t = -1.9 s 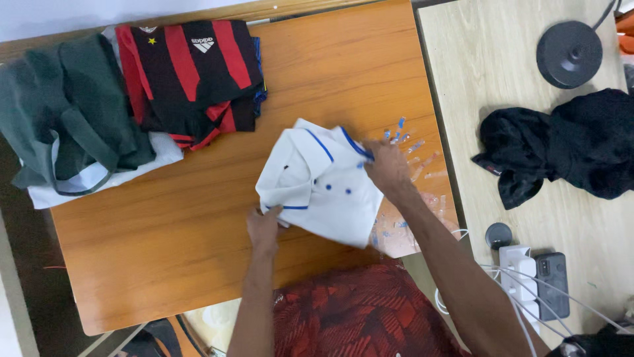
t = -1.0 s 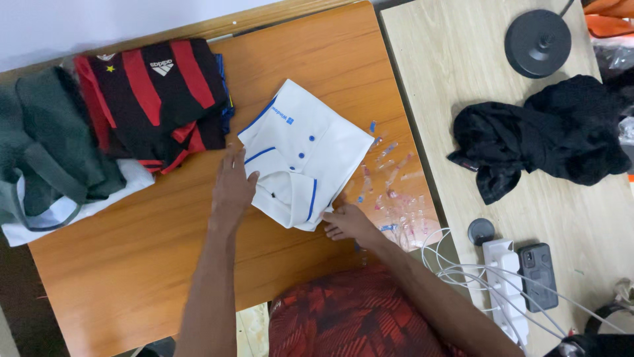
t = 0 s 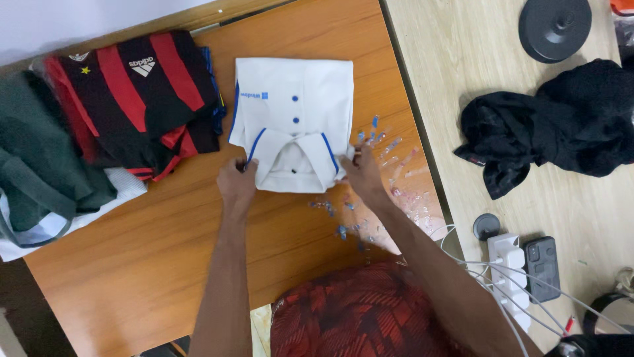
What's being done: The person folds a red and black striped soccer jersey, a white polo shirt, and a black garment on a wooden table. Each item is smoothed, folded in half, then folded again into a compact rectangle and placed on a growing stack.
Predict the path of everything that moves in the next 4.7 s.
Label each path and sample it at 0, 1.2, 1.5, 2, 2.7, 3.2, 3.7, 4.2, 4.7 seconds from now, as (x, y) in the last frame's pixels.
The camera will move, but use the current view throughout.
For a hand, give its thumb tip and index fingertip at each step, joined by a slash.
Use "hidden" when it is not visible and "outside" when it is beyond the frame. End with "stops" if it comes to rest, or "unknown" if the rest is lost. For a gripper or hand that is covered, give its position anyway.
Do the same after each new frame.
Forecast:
white polo shirt with blue trim: (293, 121) (293, 79) stops
black garment: (545, 123) (545, 123) (545, 123) (550, 122) (439, 186) (293, 219) (213, 299) (215, 321) (256, 335)
left hand: (255, 163)/(248, 163) (293, 169)/(265, 147) (320, 190)/(299, 171) (352, 201)/(329, 179) (384, 200)/(368, 173) (255, 214)/(261, 187) (125, 281)/(108, 277) (210, 302)/(188, 270) (262, 325)/(252, 292)
right hand: (341, 158)/(349, 148) (366, 155)/(374, 138) (457, 152)/(481, 139) (484, 164)/(509, 146) (390, 216)/(394, 201) (343, 210)/(331, 176) (314, 227)/(307, 207) (253, 334)/(239, 291) (288, 296)/(271, 292)

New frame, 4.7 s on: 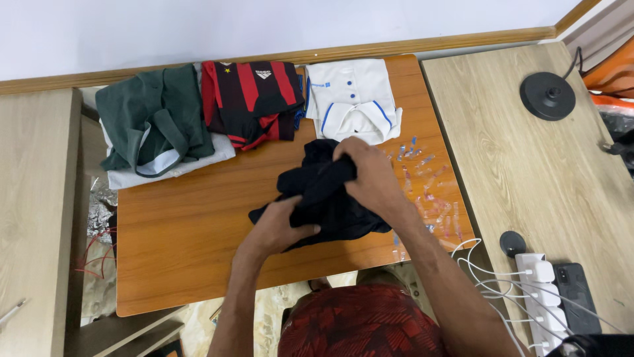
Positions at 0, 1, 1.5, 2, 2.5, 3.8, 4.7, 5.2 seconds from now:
black garment: (322, 196) (334, 186) (306, 201) (319, 201) (306, 203) (316, 221) (304, 200) (305, 201)
left hand: (313, 229)/(308, 202) (319, 228)/(307, 213) (262, 179)/(254, 182) (309, 220)/(298, 194) (279, 182)/(279, 182) (315, 213)/(299, 197) (225, 206)/(220, 206) (256, 196)/(228, 182)
right hand: (350, 175)/(341, 158) (357, 166)/(361, 159) (347, 183)/(354, 153) (333, 174)/(330, 162) (318, 208)/(307, 157) (311, 208)/(289, 186) (327, 138)/(322, 140) (331, 146)/(316, 146)

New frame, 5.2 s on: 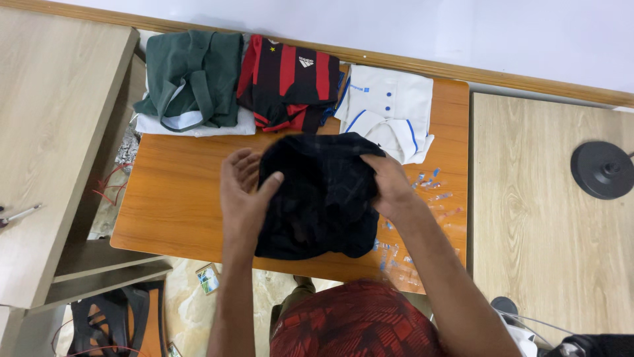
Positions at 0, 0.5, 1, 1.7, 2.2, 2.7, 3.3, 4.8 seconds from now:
left hand: (275, 175)/(255, 153) (339, 201)/(328, 197) (327, 180)/(324, 188) (316, 199)/(316, 202) (315, 201)/(311, 202) (324, 203)/(320, 198) (326, 197)/(327, 196) (321, 186)/(318, 177)
right hand: (360, 153)/(347, 149) (376, 143)/(366, 140) (332, 196)/(335, 182) (325, 209)/(314, 188) (325, 208)/(323, 198) (332, 202)/(330, 197) (354, 179)/(357, 177) (331, 195)/(329, 186)

